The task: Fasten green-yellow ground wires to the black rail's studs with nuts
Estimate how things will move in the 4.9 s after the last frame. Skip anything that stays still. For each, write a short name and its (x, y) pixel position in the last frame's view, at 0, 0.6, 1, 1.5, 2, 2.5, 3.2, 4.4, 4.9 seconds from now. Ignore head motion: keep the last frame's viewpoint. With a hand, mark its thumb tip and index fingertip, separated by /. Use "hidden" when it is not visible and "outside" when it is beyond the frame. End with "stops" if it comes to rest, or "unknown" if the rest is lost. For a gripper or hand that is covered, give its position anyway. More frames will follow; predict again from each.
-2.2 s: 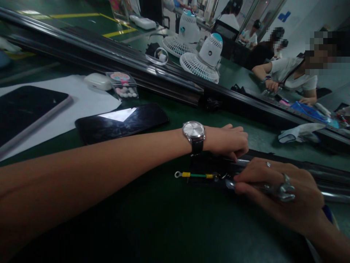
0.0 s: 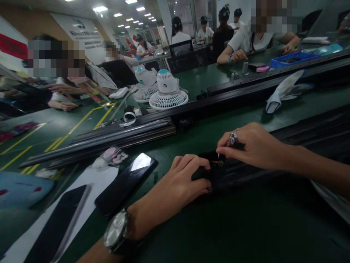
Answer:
silver open-end wrench: (230, 142) (230, 144) (232, 142) (232, 143) (232, 154) (231, 155) (234, 156) (237, 147) (241, 159)
left hand: (206, 187)/(210, 187) (208, 192)/(210, 188) (197, 189)/(217, 190) (209, 191)/(211, 186) (209, 195)/(211, 189) (207, 192)/(211, 192) (209, 191)/(208, 189) (207, 190)/(210, 189) (203, 192)/(215, 194)
right hand: (218, 150)/(219, 153) (219, 151)/(220, 154) (220, 150)/(220, 153) (220, 152)/(223, 156) (219, 162)/(224, 164) (221, 158)/(223, 165) (220, 162)/(225, 163) (220, 159)/(227, 157) (230, 163)/(224, 167)

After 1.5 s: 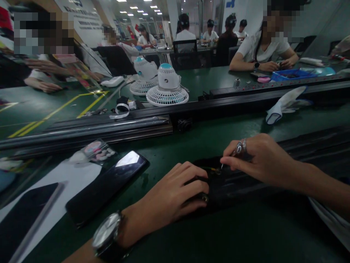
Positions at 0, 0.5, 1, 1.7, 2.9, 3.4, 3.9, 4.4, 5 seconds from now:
silver open-end wrench: (235, 152) (235, 164) (234, 164) (238, 166) (240, 157) (244, 170) (237, 158) (245, 168) (240, 163)
left hand: (206, 203)/(208, 196) (205, 207)/(208, 200) (203, 203)/(207, 203) (205, 202)/(204, 200) (203, 201)/(207, 200) (198, 202)/(213, 206) (207, 207)/(208, 201) (201, 203)/(213, 206) (207, 204)/(208, 201)
right hand: (222, 161)/(225, 165) (220, 171)/(225, 173) (223, 167)/(223, 175) (222, 172)/(226, 173) (221, 168)/(228, 166) (231, 173)/(224, 176) (220, 168)/(226, 166) (229, 177)/(225, 174) (223, 170)/(226, 171)

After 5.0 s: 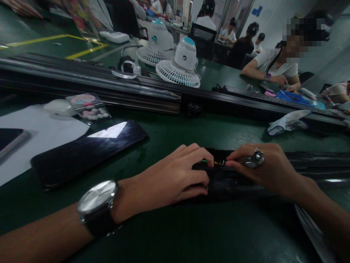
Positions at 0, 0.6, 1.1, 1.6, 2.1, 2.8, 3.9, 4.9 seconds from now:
silver open-end wrench: (247, 160) (248, 159) (255, 156) (248, 158) (246, 161) (249, 158) stops
left hand: (205, 192)/(206, 189) (205, 195)/(208, 190) (205, 194)/(217, 186) (207, 192)/(205, 186) (206, 193)/(205, 189) (206, 194)/(206, 188) (207, 192)/(205, 190) (200, 190)/(207, 197)
right hand: (229, 163)/(230, 165) (230, 161)/(231, 162) (240, 160)/(236, 160) (231, 160)/(232, 162) (230, 163)/(228, 165) (234, 161)/(231, 164) (232, 161)/(231, 164) (237, 162)/(231, 164)

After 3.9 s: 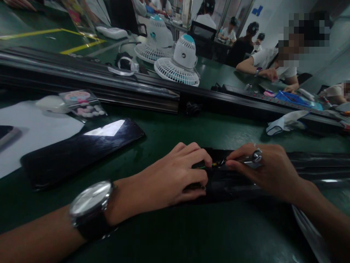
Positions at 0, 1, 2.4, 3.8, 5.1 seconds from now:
silver open-end wrench: (246, 159) (247, 159) (251, 156) (258, 158) (247, 161)
left hand: (205, 192)/(203, 190) (198, 190)/(205, 197) (205, 193)/(204, 187) (203, 195)/(210, 190) (204, 192)/(204, 192)
right hand: (231, 161)/(229, 164) (236, 163)/(230, 164) (235, 160)/(231, 163) (242, 164)/(238, 162) (236, 168)/(232, 166)

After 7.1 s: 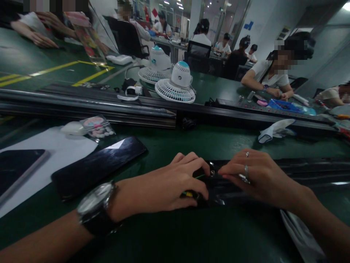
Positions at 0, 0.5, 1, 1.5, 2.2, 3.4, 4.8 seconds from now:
silver open-end wrench: (235, 175) (232, 166) (235, 168) (230, 166) (233, 162) (227, 163) (230, 164)
left hand: (195, 202)/(205, 203) (199, 199)/(197, 193) (195, 204)/(199, 195) (198, 202)/(195, 195) (197, 204)/(197, 194) (197, 200)/(196, 194) (199, 201)/(199, 193)
right hand: (227, 179)/(220, 177) (221, 168)/(218, 173) (227, 171)/(223, 174) (220, 170)/(218, 173) (225, 164)/(222, 170) (222, 167)/(221, 167) (216, 167)/(218, 169)

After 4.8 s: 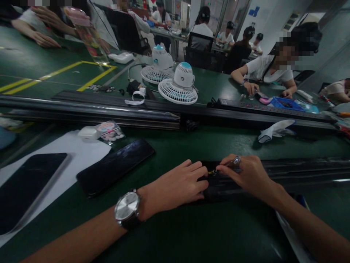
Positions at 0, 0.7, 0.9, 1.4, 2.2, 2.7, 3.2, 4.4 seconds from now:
silver open-end wrench: (230, 164) (234, 163) (232, 164) (229, 176) (232, 173) (244, 160) (256, 160) (261, 184)
left hand: (203, 197)/(203, 190) (201, 199)/(202, 193) (202, 197)/(201, 193) (202, 195)/(202, 193) (201, 196)/(202, 194) (202, 196)/(202, 190) (205, 190)/(204, 193) (216, 171)/(214, 172)
right hand: (218, 167)/(220, 168) (223, 168)/(222, 168) (220, 167)/(221, 168) (222, 175)/(217, 175) (221, 175)/(218, 172) (231, 161)/(230, 161) (242, 158)/(241, 157) (239, 180)/(241, 179)

